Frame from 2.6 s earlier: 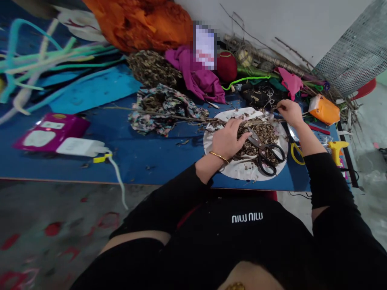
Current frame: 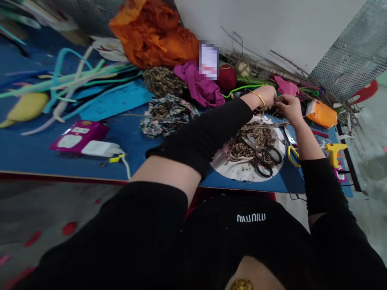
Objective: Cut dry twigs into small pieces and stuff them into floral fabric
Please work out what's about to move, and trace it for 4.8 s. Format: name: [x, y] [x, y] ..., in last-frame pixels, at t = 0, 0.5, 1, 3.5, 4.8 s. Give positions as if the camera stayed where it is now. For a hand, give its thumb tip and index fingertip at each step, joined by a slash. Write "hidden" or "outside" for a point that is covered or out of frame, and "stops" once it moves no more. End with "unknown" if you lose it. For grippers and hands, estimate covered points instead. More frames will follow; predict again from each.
black fabric bundle: [261, 102] [261, 102] [264, 106] [260, 103] [278, 106]
tangle of thin wire: [275, 101] [264, 81] hidden hidden hidden
left hand: [272, 103]/[275, 104] [271, 61]/[272, 65] unknown
right hand: [277, 104]/[275, 102] [266, 124]/[265, 124] [249, 106]/[250, 98] [262, 113]/[259, 113] [284, 119]/[285, 118]

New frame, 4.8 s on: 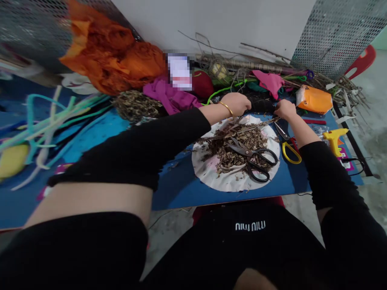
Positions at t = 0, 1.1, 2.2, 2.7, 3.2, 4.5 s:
black fabric bundle: [260, 103] [260, 93] [253, 92] [247, 93] [247, 93] [243, 96]
left hand: [246, 110]/[250, 112] [245, 98]/[259, 91] [251, 104]/[259, 97] [256, 117]/[255, 113] [252, 114]/[256, 113] [220, 113]/[227, 113]
right hand: [275, 113]/[276, 111] [275, 110]/[266, 109] [271, 115]/[267, 111] [262, 117]/[258, 113] [257, 114]/[252, 111] [241, 114]/[238, 115]

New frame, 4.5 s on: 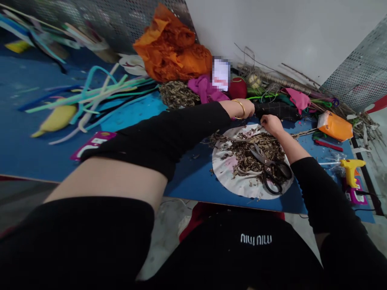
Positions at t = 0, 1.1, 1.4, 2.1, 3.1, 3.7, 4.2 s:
left hand: [247, 120]/[251, 120] [253, 113]/[254, 112] [250, 120]/[253, 117] [258, 171]/[256, 169] [261, 98]/[267, 98] [229, 57]/[228, 57] unknown
right hand: [263, 124]/[260, 124] [262, 123]/[260, 125] [273, 122]/[269, 121] [282, 122]/[281, 122] outside/[180, 244] outside outside/[196, 280]

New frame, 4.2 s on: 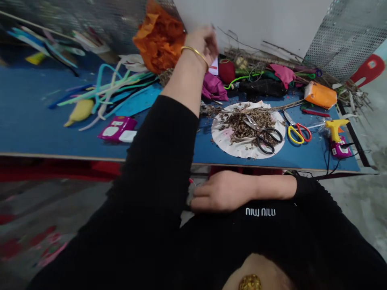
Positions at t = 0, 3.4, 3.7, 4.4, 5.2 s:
yellow and red handled scissors: [295, 129] hidden [294, 106] [289, 135] [287, 134]
long dry twig: [275, 109] [275, 96] [276, 95] [274, 97] [270, 93]

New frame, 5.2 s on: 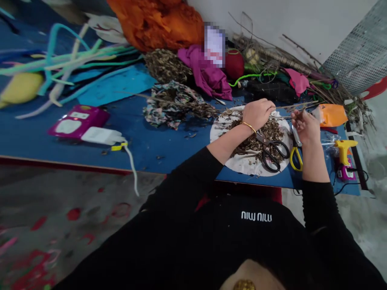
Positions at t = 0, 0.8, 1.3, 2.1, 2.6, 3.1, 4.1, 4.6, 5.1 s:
long dry twig: [287, 106] [284, 108] [289, 103] [287, 110] [268, 115] [279, 119] [256, 115] [260, 115] [272, 113]
left hand: [272, 108]/[274, 110] [272, 110]/[275, 110] [272, 107]/[274, 107] [274, 110]/[275, 114] [260, 85]/[266, 91] [275, 96]/[284, 120] [232, 100]/[237, 93] [241, 125]/[244, 124] [216, 113]/[214, 106]
right hand: [302, 110]/[300, 114] [290, 107]/[289, 107] [323, 103]/[315, 102] [287, 105]/[281, 112] [284, 106]/[280, 113] [288, 113]/[282, 104] [271, 116]/[267, 116] [282, 111]/[278, 108] [310, 112]/[307, 111]

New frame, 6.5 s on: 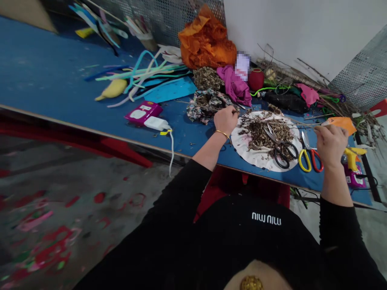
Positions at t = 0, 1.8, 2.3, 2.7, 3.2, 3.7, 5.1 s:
long dry twig: [281, 121] [328, 128] [312, 127] [293, 126] [293, 130] [285, 120] [260, 127]
left hand: [236, 113]/[236, 115] [241, 115]/[241, 117] [240, 114]/[237, 106] [260, 114]/[260, 106] [276, 130]/[269, 135] [276, 108]/[271, 122] [255, 90]/[260, 108]
right hand: [320, 130]/[318, 129] [367, 133]/[366, 135] unknown

